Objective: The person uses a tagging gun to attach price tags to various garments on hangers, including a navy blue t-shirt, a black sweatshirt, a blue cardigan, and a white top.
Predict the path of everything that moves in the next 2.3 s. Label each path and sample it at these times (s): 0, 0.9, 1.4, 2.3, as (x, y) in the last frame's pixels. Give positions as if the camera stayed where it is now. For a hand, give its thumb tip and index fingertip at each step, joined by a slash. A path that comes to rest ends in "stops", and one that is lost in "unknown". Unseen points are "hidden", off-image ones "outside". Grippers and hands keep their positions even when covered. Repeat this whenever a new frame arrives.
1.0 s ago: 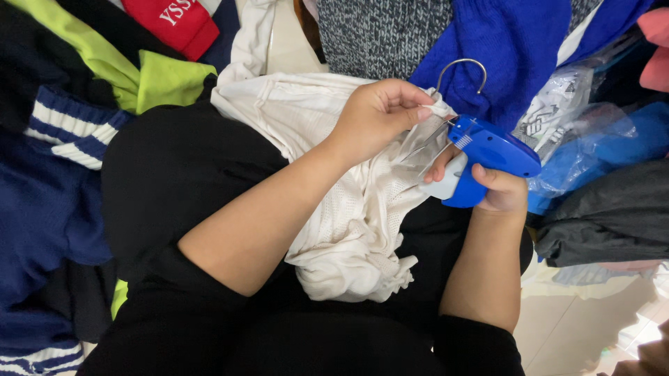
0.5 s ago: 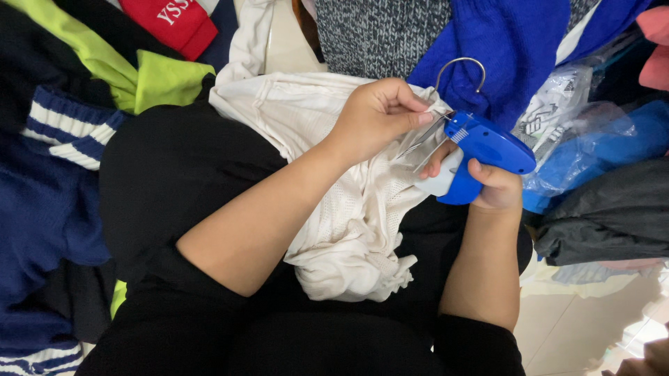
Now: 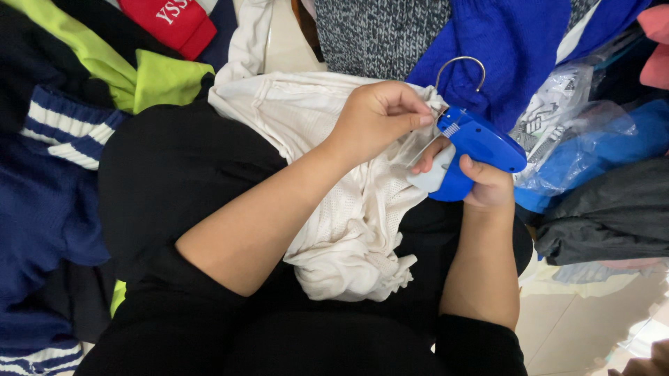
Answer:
right hand: (464, 165)/(432, 136) (460, 159)/(423, 151) (460, 159)/(430, 155) (463, 158)/(431, 158)

